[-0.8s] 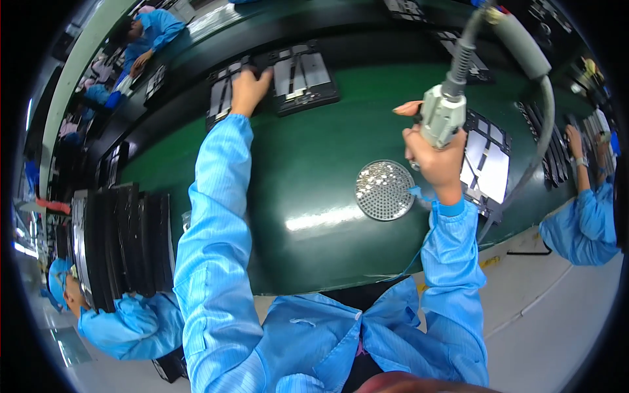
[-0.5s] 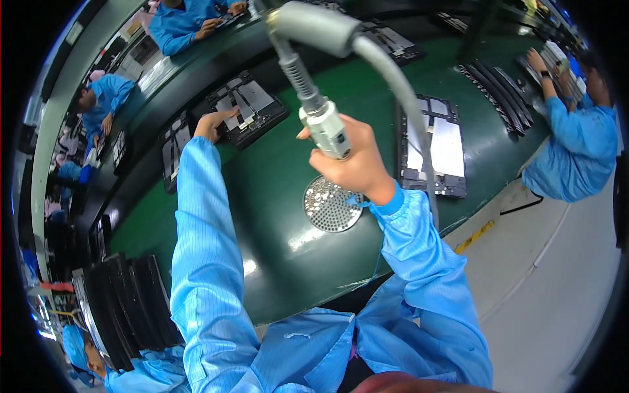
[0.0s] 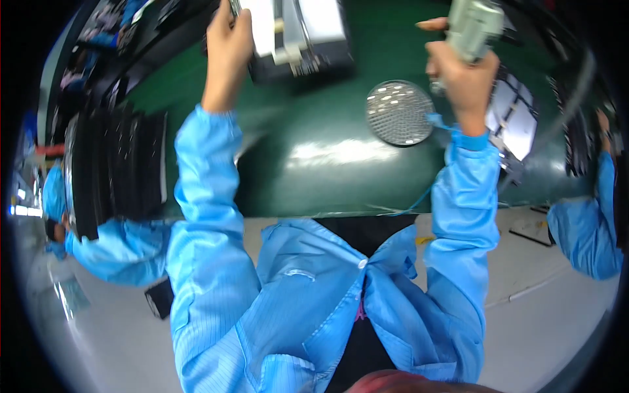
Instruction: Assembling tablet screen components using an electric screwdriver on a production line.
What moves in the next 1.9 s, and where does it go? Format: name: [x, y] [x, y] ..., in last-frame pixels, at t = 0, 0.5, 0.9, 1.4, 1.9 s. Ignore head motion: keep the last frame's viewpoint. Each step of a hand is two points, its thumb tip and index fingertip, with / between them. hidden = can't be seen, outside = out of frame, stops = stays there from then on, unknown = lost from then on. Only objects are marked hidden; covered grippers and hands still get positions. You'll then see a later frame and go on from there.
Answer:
electric screwdriver: [472, 29] [474, 50] [469, 47] [454, 94] [441, 90]
black and silver tablet screen assembly: [295, 22] [326, 159] stops
small flex cable component: hidden hidden hidden [217, 60] [260, 64]
left hand: [249, 11]/outside [276, 153]/[257, 135] [242, 109]/[231, 109] [210, 60]/[213, 53] [262, 74]/[261, 63]
right hand: [433, 43]/[426, 27] [437, 49]/[429, 32] [429, 53]/[425, 47] [442, 72]/[438, 48] [434, 61]/[432, 39]

